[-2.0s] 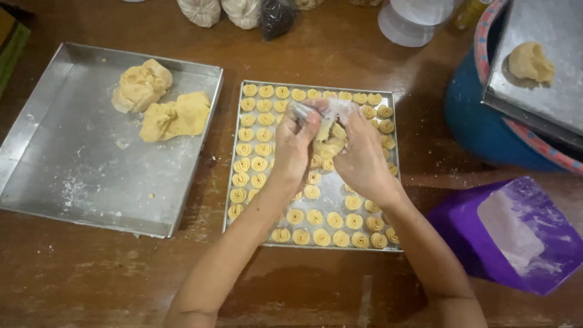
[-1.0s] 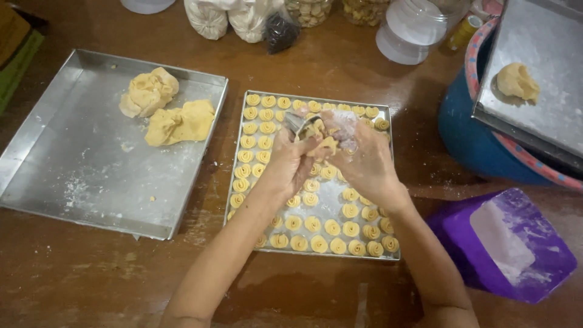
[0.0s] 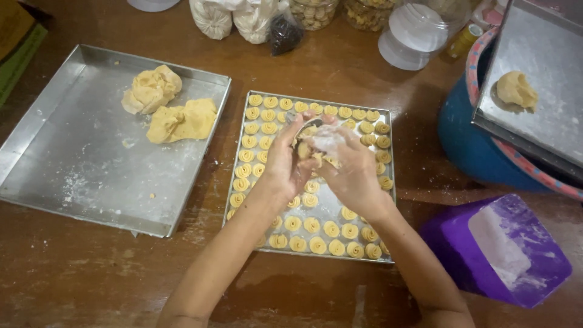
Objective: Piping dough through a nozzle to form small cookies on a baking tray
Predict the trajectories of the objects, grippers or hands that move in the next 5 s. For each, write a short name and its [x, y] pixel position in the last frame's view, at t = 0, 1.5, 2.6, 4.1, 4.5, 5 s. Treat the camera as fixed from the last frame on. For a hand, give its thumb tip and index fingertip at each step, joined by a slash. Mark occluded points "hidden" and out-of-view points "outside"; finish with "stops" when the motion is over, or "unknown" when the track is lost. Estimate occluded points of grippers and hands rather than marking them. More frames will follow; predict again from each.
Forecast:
metal piping nozzle: [307, 130] [314, 133] [372, 152] [344, 179] [338, 187] [377, 173]
piped dough swirl cookie: hidden [301, 113] [342, 148] [323, 141] [327, 160] hidden
left hand: [302, 118]/[312, 120] [323, 136]/[328, 130] [336, 149]/[337, 144] [314, 131]/[310, 135] [331, 148]/[328, 147] [337, 200]/[341, 199]
right hand: [303, 160]/[307, 144] [321, 138]/[327, 147] [377, 157]/[368, 139] [345, 178]/[334, 146] [349, 186]/[336, 173] [372, 176]/[378, 134]

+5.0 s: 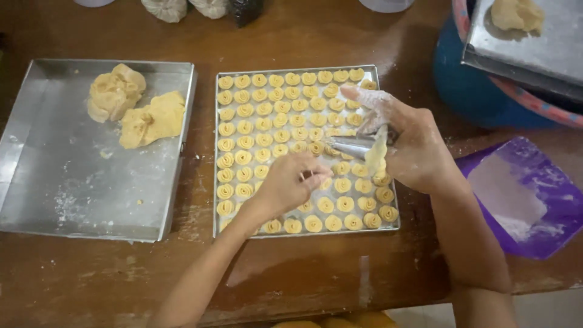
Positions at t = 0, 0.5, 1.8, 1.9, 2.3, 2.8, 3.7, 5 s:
metal piping nozzle: [353, 146] [351, 152] [324, 108] [305, 107] [286, 109] [261, 101] [268, 106] [255, 110]
left hand: [324, 178]/[329, 176] [322, 183]/[332, 183] [300, 112]/[323, 100] [301, 107]/[317, 106] [296, 106]/[298, 111] [272, 96]/[280, 91] [293, 123]/[282, 100] [249, 92]/[262, 89]
right hand: [349, 150]/[347, 102] [344, 161]/[344, 98] [330, 110]/[329, 103] [322, 106]/[322, 100] [319, 125]/[316, 113] [302, 123]/[285, 72] [285, 119]/[291, 95] [314, 173]/[315, 173]

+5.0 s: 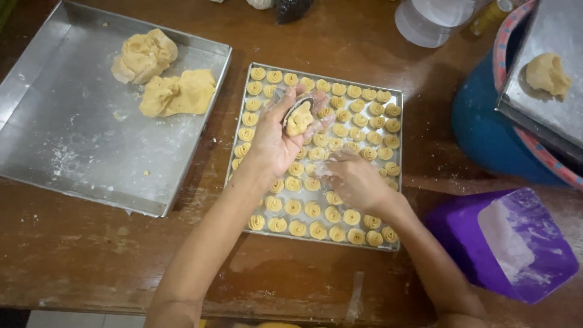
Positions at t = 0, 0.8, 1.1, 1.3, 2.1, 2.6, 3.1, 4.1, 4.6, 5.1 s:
metal piping nozzle: [291, 108] [297, 110] [299, 110] [299, 111] [296, 110] [295, 109] [296, 109] [296, 110] [296, 109] [310, 121]
piped dough swirl cookie: [312, 184] [312, 188] [319, 195] stops
left hand: [291, 88]/[303, 89] [298, 91]/[310, 88] [303, 94]/[312, 90] [301, 94]/[311, 91] [297, 92]/[309, 88] [297, 92]/[308, 90] [301, 92]/[310, 88] [298, 93]/[309, 90] [298, 92]/[308, 89] [308, 105]/[318, 105]
right hand: [328, 180]/[328, 181] [321, 189]/[324, 187] [324, 193]/[325, 193] [321, 193]/[323, 192] [326, 170]/[333, 169] [320, 175]/[327, 173] [319, 175]/[326, 177] [313, 177]/[317, 177] [321, 186]/[323, 187] [334, 129]/[335, 127]

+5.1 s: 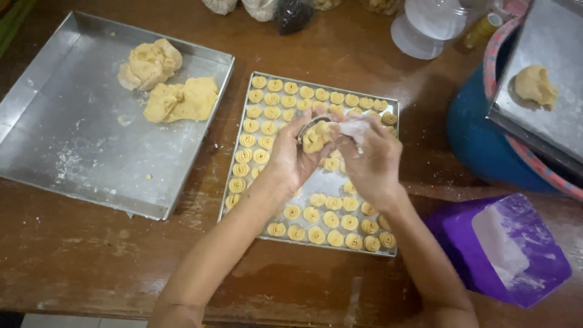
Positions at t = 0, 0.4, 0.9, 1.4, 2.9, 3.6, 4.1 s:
metal piping nozzle: [310, 128] [312, 119] [313, 125] [311, 126] [357, 145] [336, 159] [334, 172]
piped dough swirl cookie: hidden hidden hidden [299, 108] [330, 147] [319, 115] [323, 144]
left hand: [308, 112]/[317, 112] [327, 113]/[333, 100] [330, 126]/[334, 124] [324, 122]/[327, 122] [336, 144]/[339, 146] [302, 107]/[298, 116] [327, 132]/[327, 128]
right hand: [332, 135]/[334, 133] [339, 140]/[344, 104] [331, 134]/[329, 136] [320, 127]/[330, 140] [370, 154]/[356, 134] [348, 164]/[332, 125] [361, 177]/[346, 164]

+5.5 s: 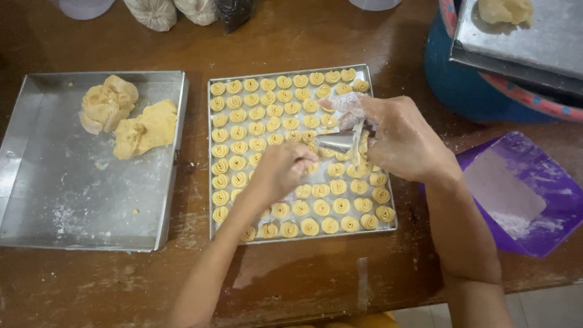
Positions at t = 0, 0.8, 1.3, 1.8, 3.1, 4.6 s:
metal piping nozzle: [339, 141] [337, 142] [336, 143] [336, 144] [307, 119] [266, 112]
piped dough swirl cookie: [312, 168] [275, 171] [294, 167] [292, 166] [285, 170] hidden
left hand: [311, 164]/[317, 165] [278, 157]/[280, 141] [294, 166]/[301, 154] [294, 164]/[299, 150] [291, 127]/[300, 103] [291, 137]/[281, 99]
right hand: [377, 154]/[355, 143] [374, 149]/[348, 140] [371, 146]/[345, 137] [368, 145]/[339, 137] [312, 116]/[307, 114] [302, 133]/[293, 107]

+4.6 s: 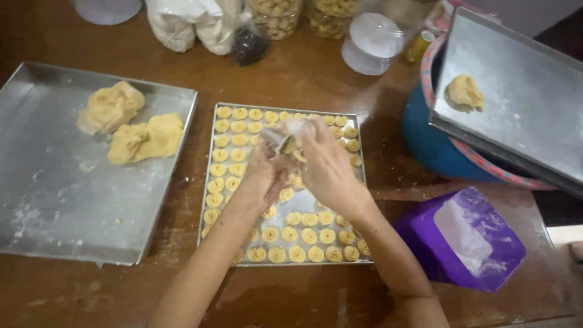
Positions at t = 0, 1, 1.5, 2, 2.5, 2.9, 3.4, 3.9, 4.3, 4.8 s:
metal piping nozzle: [276, 139] [275, 141] [274, 141] [277, 141] [287, 146] [284, 150] [278, 141] [281, 142] [284, 143] [287, 146]
small lump of yellow dough: [465, 92] [463, 87] [476, 80] [496, 96] [458, 103] [292, 160] [284, 172] [297, 167] [304, 167] [308, 174]
left hand: [297, 165]/[292, 131] [294, 159]/[290, 133] [292, 160]/[288, 130] [294, 160]/[289, 132] [276, 134]/[294, 133] [283, 136]/[299, 134] [291, 144]/[294, 133] [293, 140]/[298, 139] [298, 140]/[304, 138] [299, 143]/[304, 142]
right hand: [303, 163]/[299, 139] [466, 93]/[469, 76] [500, 66]/[490, 64] [491, 103]/[499, 87] [459, 118]/[461, 104] [296, 175]/[295, 170] [283, 186]/[288, 140] [304, 177]/[298, 161] [299, 161]/[295, 148] [294, 158]/[297, 149]

